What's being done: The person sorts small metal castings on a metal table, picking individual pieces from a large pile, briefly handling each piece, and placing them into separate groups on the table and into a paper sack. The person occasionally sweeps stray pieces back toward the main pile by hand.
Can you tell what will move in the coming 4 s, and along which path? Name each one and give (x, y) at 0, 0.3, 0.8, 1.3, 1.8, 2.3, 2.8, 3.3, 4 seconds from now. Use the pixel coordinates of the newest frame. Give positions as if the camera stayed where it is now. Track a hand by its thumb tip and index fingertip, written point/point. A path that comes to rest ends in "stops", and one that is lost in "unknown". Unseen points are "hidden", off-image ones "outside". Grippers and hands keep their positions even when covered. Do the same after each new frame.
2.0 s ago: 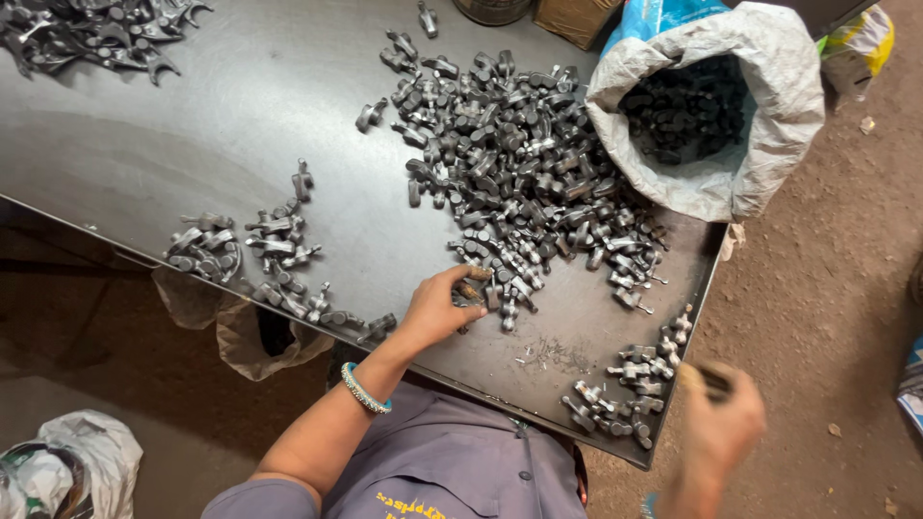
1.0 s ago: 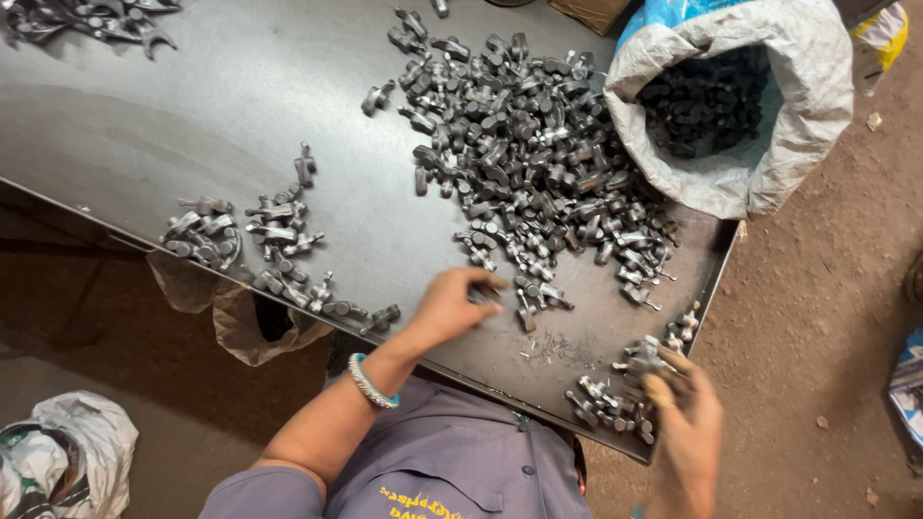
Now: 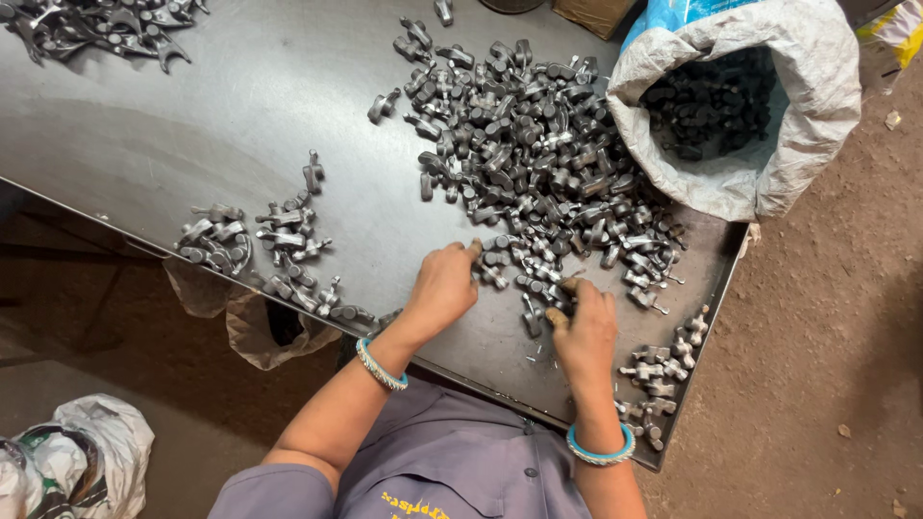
handful of small metal castings: hidden hidden (525, 340) (491, 315) (502, 319) (510, 335) (511, 339) (469, 305) (508, 335)
small metal casting: (557, 297) (577, 321) (568, 338) hidden hidden hidden hidden hidden hidden
small metal casting: hidden hidden hidden (552, 295) (574, 322) (586, 337) hidden hidden hidden
small metal casting: hidden hidden hidden hidden hidden hidden hidden (560, 327) (586, 339)
left hand: (468, 277)/(476, 249) (502, 318)/(499, 283) (530, 299)/(547, 317) (494, 275)/(511, 293) (508, 287)/(523, 296) (519, 307)/(532, 314) (512, 308)/(535, 311) (488, 302)/(495, 283) (520, 336)/(534, 314)
right hand: (550, 310)/(568, 284) (577, 336)/(595, 306) (590, 330)/(579, 327) (555, 308)/(568, 285) (570, 339)/(582, 314) (592, 348)/(603, 328) (561, 335)/(567, 322) (556, 335)/(575, 317) (605, 346)/(586, 334)

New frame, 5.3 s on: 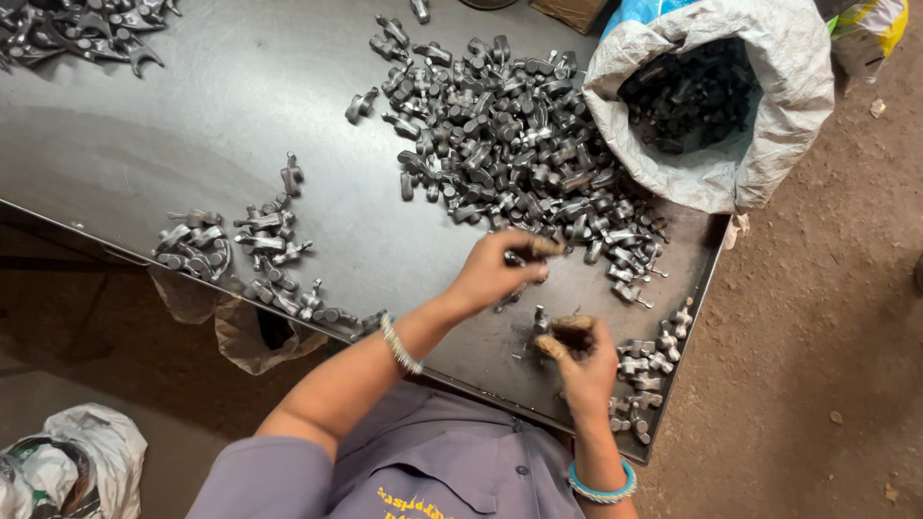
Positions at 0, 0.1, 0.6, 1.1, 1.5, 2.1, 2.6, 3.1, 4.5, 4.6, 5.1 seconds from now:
small metal casting: (542, 324) (546, 327) (540, 335) (539, 311) (513, 293) (448, 270) hidden hidden hidden hidden hidden
small metal casting: hidden hidden hidden hidden hidden hidden hidden hidden (562, 325) (557, 332) (551, 342)
left hand: (545, 273)/(554, 250) (538, 302)/(552, 280) (533, 318)/(540, 297) (533, 292)/(526, 288) (502, 277)/(494, 273) (449, 228)/(469, 235) (431, 127)/(410, 40) (428, 165)/(422, 117) (534, 321)/(533, 284) (542, 321)/(548, 301) (542, 327)/(533, 331)
right hand: (541, 337)/(561, 323) (549, 343)/(567, 327) (557, 347)/(555, 330) (549, 326)/(553, 306) (517, 315)/(532, 295) (487, 291)/(500, 278) (380, 206)/(395, 135) (412, 235)/(409, 224) (575, 339)/(585, 326) (574, 345)/(584, 329) (572, 347)/(569, 337)

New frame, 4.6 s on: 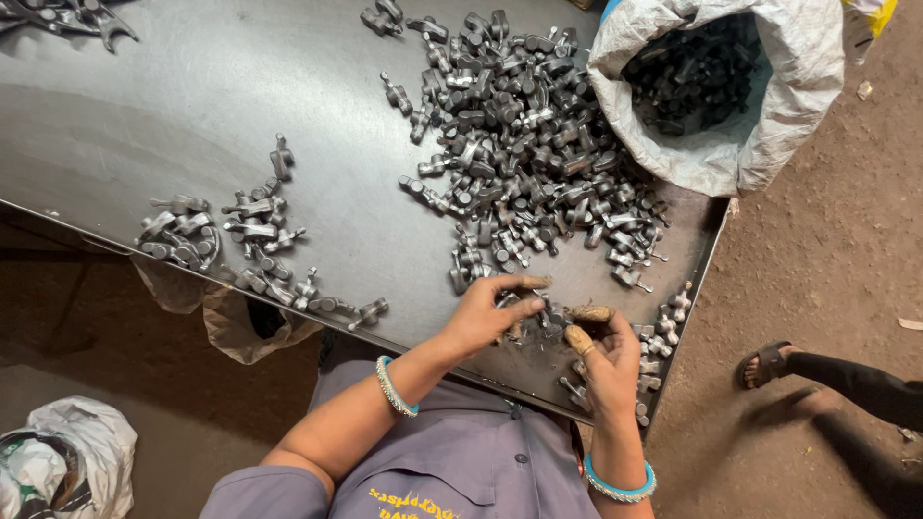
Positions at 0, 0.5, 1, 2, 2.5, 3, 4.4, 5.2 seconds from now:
left hand: (541, 307)/(547, 286) (540, 313)/(531, 317) (503, 335)/(489, 274) (515, 318)/(507, 273) (505, 278)/(508, 285) (503, 279)/(500, 258) (546, 342)/(558, 299) (488, 334)/(492, 284)
right hand: (572, 330)/(582, 314) (570, 332)/(567, 322) (703, 387)/(722, 396) (537, 311)/(553, 281) (549, 313)/(557, 300) (529, 259)/(543, 242) (558, 327)/(566, 303) (588, 322)/(611, 304)

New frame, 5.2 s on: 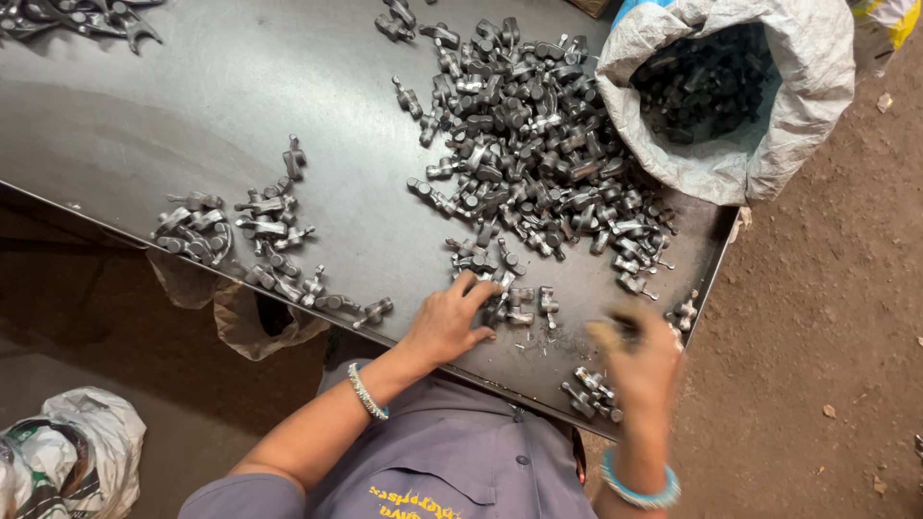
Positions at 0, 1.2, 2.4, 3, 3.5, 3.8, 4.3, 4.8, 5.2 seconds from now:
small metal casting: hidden hidden (557, 293) (719, 422) hidden hidden hidden hidden hidden
small metal casting: hidden hidden hidden (538, 310) (539, 311) (560, 308) (577, 321) hidden hidden
small metal casting: hidden hidden hidden hidden hidden hidden hidden (541, 309) (563, 307)
left hand: (492, 337)/(498, 288) (536, 339)/(528, 310) (508, 284)/(515, 292) (525, 317)/(525, 268) (522, 317)/(525, 265) (524, 331)/(530, 275) (535, 315)/(535, 304) (485, 294)/(484, 267) (457, 276)/(452, 242)
right hand: (593, 329)/(616, 312) (569, 338)/(584, 310) (562, 301)/(577, 283) (733, 433)/(737, 418) (527, 323)/(556, 287) (556, 321)/(572, 299) (592, 328)/(588, 312) (544, 328)/(544, 299) (564, 316)/(573, 296)

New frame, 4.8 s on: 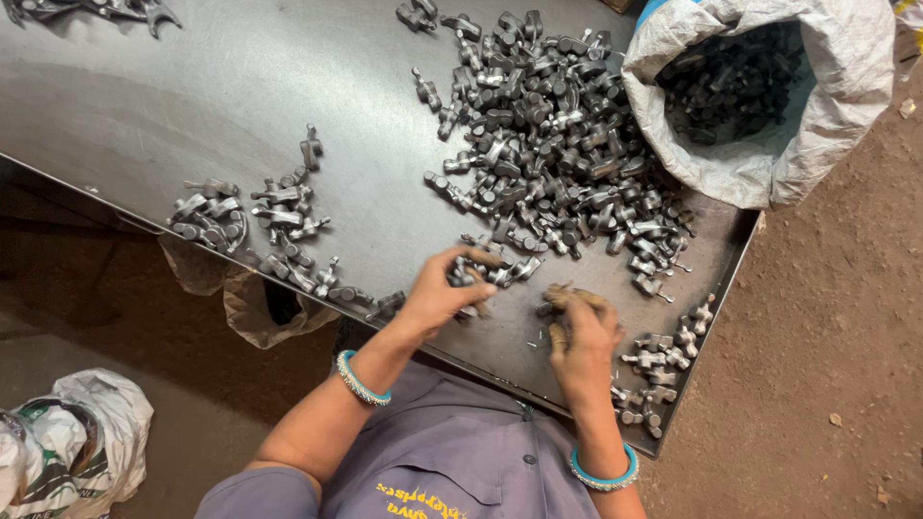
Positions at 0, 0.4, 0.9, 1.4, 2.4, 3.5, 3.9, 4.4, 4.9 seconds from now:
small metal casting: (552, 307) (574, 307) (589, 332) hidden hidden hidden hidden hidden hidden
small metal casting: hidden hidden hidden (562, 286) (592, 334) (548, 327) hidden hidden hidden
handful of small metal castings: hidden (462, 261) (509, 288) (510, 327) (511, 313) (515, 332) (491, 301) (496, 307) (509, 331)
small metal casting: hidden hidden hidden hidden hidden hidden (560, 299) (572, 334) (542, 338)
left hand: (497, 290)/(496, 263) (468, 271)/(464, 237) (519, 294)/(516, 270) (522, 288)/(538, 301) (538, 301)/(532, 304) (527, 290)/(546, 308) (492, 260)/(511, 277) (498, 265)/(515, 282) (512, 287)/(541, 308)
right hand: (554, 326)/(555, 298) (574, 315)/(584, 296) (605, 339)/(604, 324) (571, 304)/(575, 279) (608, 341)/(603, 321) (545, 340)/(563, 318) (540, 313)/(572, 288) (568, 347)/(591, 330) (555, 336)/(568, 320)

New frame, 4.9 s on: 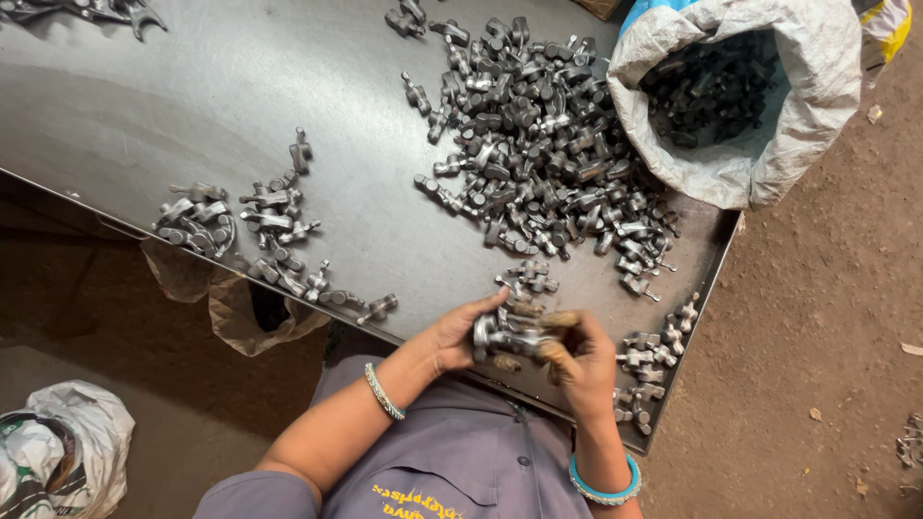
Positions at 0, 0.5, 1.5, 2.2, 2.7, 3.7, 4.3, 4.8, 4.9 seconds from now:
handful of small metal castings: (500, 333) (476, 303) (635, 185) hidden hidden hidden hidden hidden hidden
small metal casting: hidden hidden hidden (548, 285) (566, 321) hidden hidden hidden hidden
small metal casting: hidden hidden hidden hidden hidden (573, 308) (475, 287) (509, 319) (516, 321)
small metal casting: hidden hidden hidden hidden hidden hidden (543, 297) (575, 311) (570, 309)
left hand: (502, 289)/(531, 310) (470, 261)/(494, 279) (617, 126)/(644, 151) (508, 269)/(526, 228) (526, 299)/(541, 271) (529, 301)/(526, 294) (478, 251)/(493, 270) (527, 298)/(536, 295) (529, 296)/(538, 296)
right hand: (546, 336)/(558, 320) (542, 302)/(557, 286) (593, 304)/(607, 289) (549, 300)/(566, 285) (582, 335)/(579, 318) (592, 304)/(579, 294) (533, 309)/(554, 290) (594, 314)/(578, 307) (587, 312)/(571, 303)

